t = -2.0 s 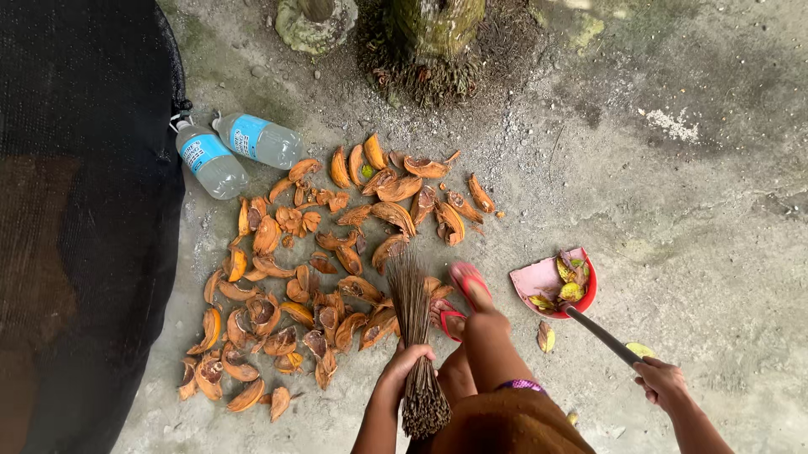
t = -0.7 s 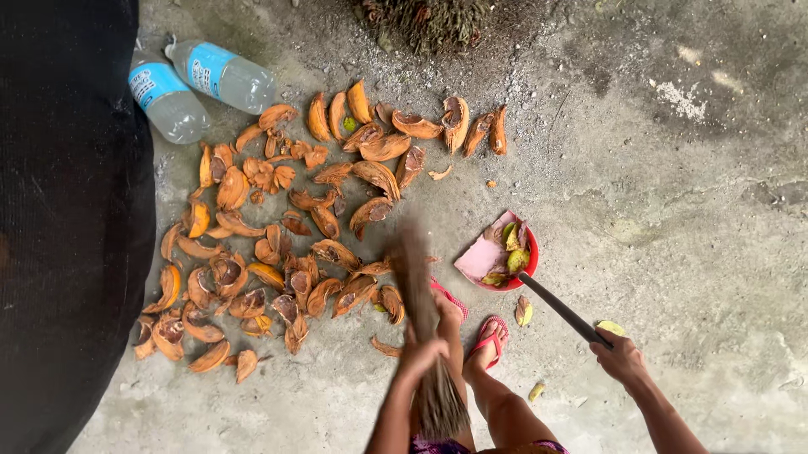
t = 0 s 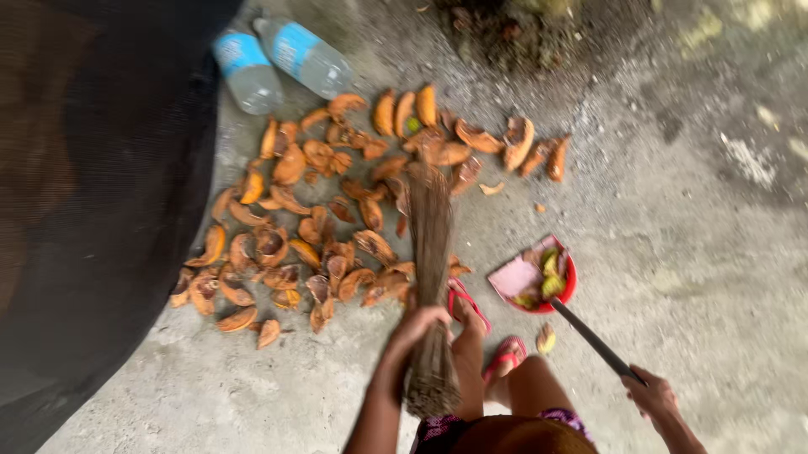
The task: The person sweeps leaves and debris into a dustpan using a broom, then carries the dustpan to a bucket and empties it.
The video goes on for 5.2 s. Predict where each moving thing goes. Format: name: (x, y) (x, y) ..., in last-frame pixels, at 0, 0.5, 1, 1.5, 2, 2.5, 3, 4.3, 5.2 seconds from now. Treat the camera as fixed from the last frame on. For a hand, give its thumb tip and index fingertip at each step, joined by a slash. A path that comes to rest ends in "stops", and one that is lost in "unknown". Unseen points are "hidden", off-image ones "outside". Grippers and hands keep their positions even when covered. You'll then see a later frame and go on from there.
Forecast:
stick broom: (431, 290) (369, 343) (394, 308) (462, 310) (507, 324) (474, 273) (501, 350) (528, 384) (486, 407)
red long-handled dustpan: (535, 276) (544, 286) (548, 274) (548, 267) (548, 262) (553, 269) (567, 284) (623, 333) (606, 453)
left hand: (443, 320)/(435, 301) (388, 354)/(381, 334) (411, 329)/(399, 306) (474, 337)/(451, 295) (515, 341)/(485, 301) (496, 299)/(457, 265) (514, 405)/(488, 345) (532, 451)/(512, 391) (496, 444)/(485, 396)
right hand: (620, 376)/(630, 365) (610, 361)/(612, 348) (613, 355)/(616, 344) (626, 379)/(634, 364) (639, 374)/(641, 355) (634, 371)/(637, 356) (644, 403)/(646, 384) outside/(672, 437) outside

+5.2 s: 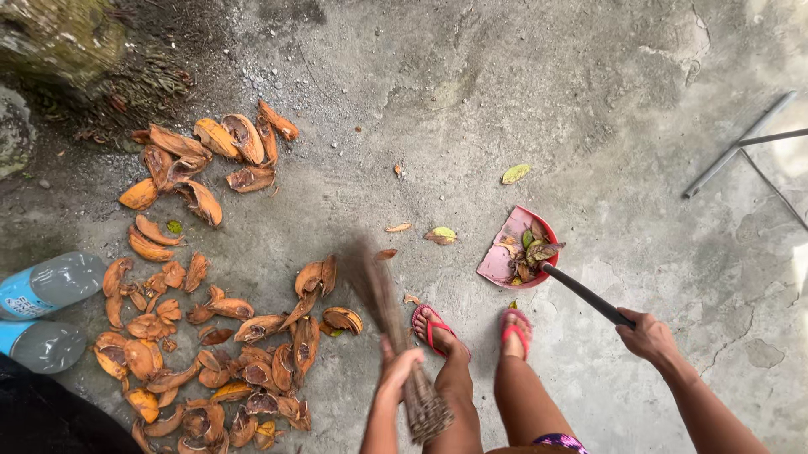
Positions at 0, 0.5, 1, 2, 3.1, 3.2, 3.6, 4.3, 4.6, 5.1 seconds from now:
stick broom: (396, 340) (475, 372) (528, 363) outside outside outside outside (276, 447) (274, 451) outside
red long-handled dustpan: (520, 251) (516, 248) (513, 267) (454, 290) (283, 253) (286, 249) (323, 241) (330, 231) (329, 238) (309, 273)
left hand: (424, 357)/(395, 331) (501, 404)/(457, 367) (551, 378)/(512, 354) outside outside outside outside (287, 438)/(296, 433) (288, 441)/(296, 437) outside
right hand: (616, 323)/(615, 303) (621, 307)/(615, 288) (614, 312)/(602, 292) (581, 318)/(576, 293) (404, 231)/(400, 212) (409, 227)/(404, 207) (426, 225)/(424, 205) (451, 234)/(448, 213) (437, 230)/(435, 210) (415, 240)/(408, 220)

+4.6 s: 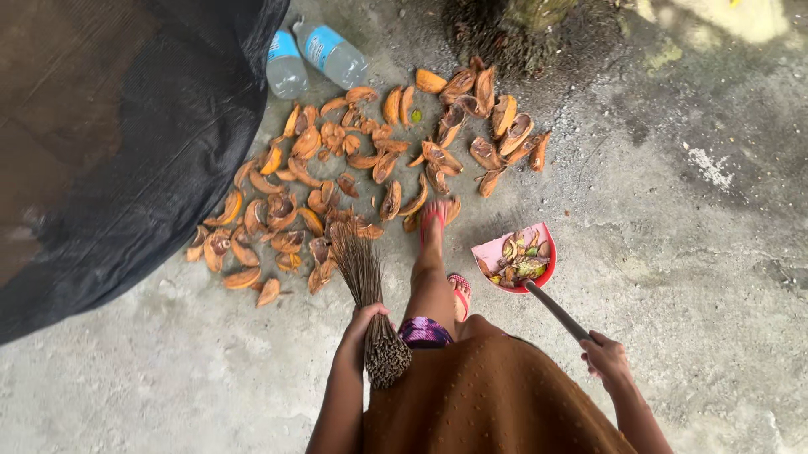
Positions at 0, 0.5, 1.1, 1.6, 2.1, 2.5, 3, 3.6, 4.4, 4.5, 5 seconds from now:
stick broom: (371, 305) (357, 357) outside (371, 442) (381, 351) (426, 342) (439, 337) (480, 364) (545, 388) (562, 401) (606, 373)
red long-handled dustpan: (518, 260) (484, 258) (468, 296) (479, 302) (479, 280) (479, 281) (512, 296) (537, 324) (601, 367) (601, 364) (632, 424)
left hand: (385, 312)/(386, 315) (373, 356)/(378, 358) (370, 453)/outside (377, 437)/(390, 443) (400, 353)/(398, 348) (440, 356)/(419, 334) (442, 359)/(426, 317) (484, 393)/(471, 348) (544, 412)/(535, 366) (541, 436)/(537, 388) (601, 408)/(598, 356)
right hand: (582, 342)/(589, 331) (567, 330)/(571, 315) (570, 367)/(572, 351) (574, 356)/(575, 341) (565, 364)/(572, 345) (554, 382)/(566, 368) (555, 401)/(566, 393) (576, 437)/(585, 427) outside outside outside

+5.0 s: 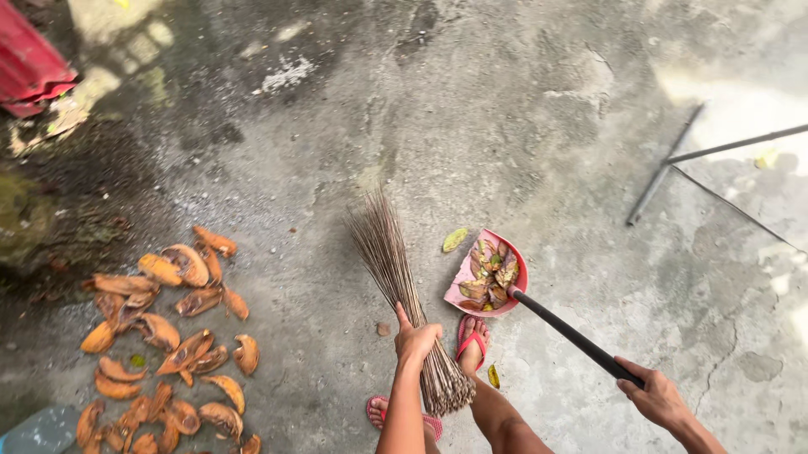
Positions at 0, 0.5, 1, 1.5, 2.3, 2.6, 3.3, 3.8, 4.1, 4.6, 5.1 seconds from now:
stick broom: (409, 309) (502, 360) (396, 411) (406, 444) (512, 387) (557, 428) outside outside outside outside outside
red long-handled dustpan: (489, 274) (540, 270) (538, 289) (567, 375) (586, 365) (602, 363) (618, 381) (666, 436) outside outside outside
oval yellow-green leaf: (454, 238) (454, 238) (454, 238) (454, 238) (454, 238) (490, 269) (609, 369) (661, 424) outside outside outside
left hand: (437, 336)/(394, 304) (506, 426)/(475, 381) outside/(385, 420) outside/(394, 434) (539, 431)/(492, 379) outside/(535, 412) outside outside outside outside outside
right hand: (616, 379)/(611, 356) (639, 358)/(636, 339) (646, 396)/(645, 374) outside outside outside/(676, 444) outside outside outside outside outside

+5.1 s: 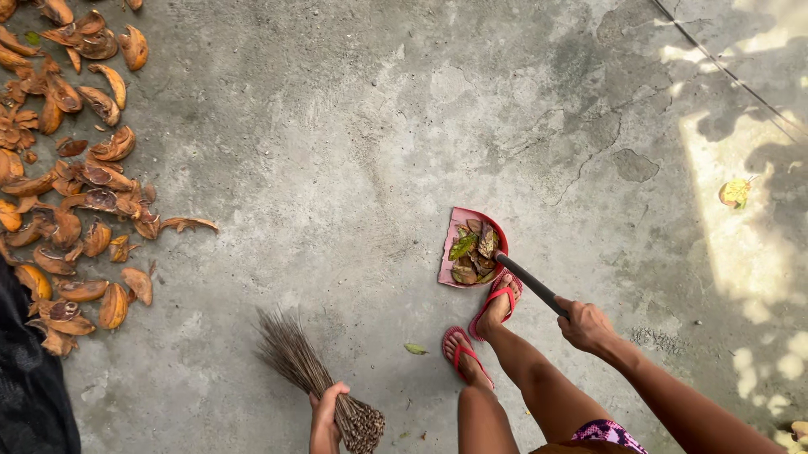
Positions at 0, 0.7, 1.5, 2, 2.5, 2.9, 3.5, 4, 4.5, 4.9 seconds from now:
stick broom: (322, 385) (439, 416) outside outside outside outside outside outside (732, 361) (796, 230)
red long-handled dustpan: (472, 248) (472, 272) (479, 362) (529, 370) (549, 369) (584, 371) (629, 371) (659, 347) (775, 304) outside
left hand: (349, 385)/(329, 380) outside/(432, 424) outside outside outside outside outside outside (770, 409)/(702, 356) outside/(768, 213)
right hand: (562, 320)/(558, 297) (586, 331)/(576, 308) (575, 383)/(558, 364) (611, 414)/(601, 392) (637, 424)/(627, 410) (650, 439)/(645, 425) (705, 453)/(696, 429) (781, 446)/(762, 415) outside outside

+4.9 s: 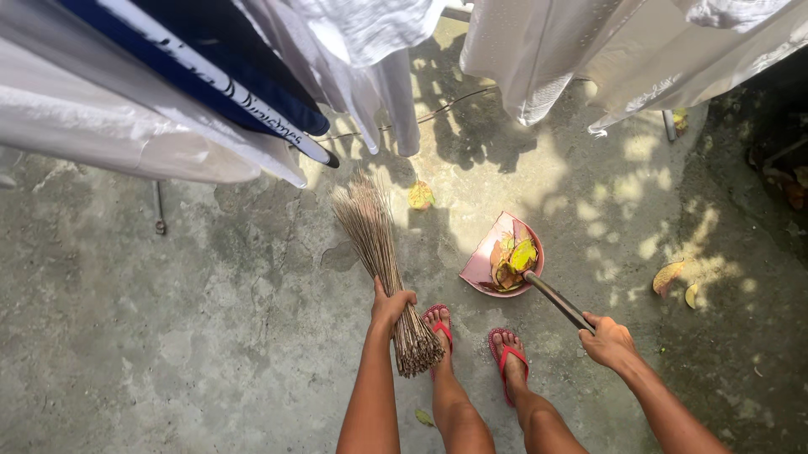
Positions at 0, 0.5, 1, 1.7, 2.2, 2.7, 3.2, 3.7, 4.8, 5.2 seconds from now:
stick broom: (389, 280) (420, 325) (428, 313) (451, 313) (505, 378) (611, 425) (689, 322) (766, 407) (722, 423) (745, 450)
red long-handled dustpan: (505, 257) (513, 252) (539, 304) (558, 340) (579, 351) (628, 381) (752, 408) (804, 414) outside outside
round mottled yellow leaf: (420, 195) (420, 195) (420, 195) (420, 195) (582, 337) hidden hidden hidden hidden hidden
long orange leaf: (667, 276) (667, 276) (667, 276) (667, 276) (667, 276) (667, 276) (667, 276) hidden outside outside
left hand: (410, 303)/(371, 278) (402, 363)/(399, 323) (435, 344)/(424, 308) (460, 347)/(441, 301) (496, 431)/(483, 382) outside/(591, 406) (698, 356)/(677, 318) (778, 429)/(748, 390) (725, 439)/(714, 412) outside/(727, 430)
right hand: (581, 331)/(584, 310) (581, 345)/(587, 325) (575, 410)/(586, 391) outside/(597, 447) outside outside outside outside outside outside

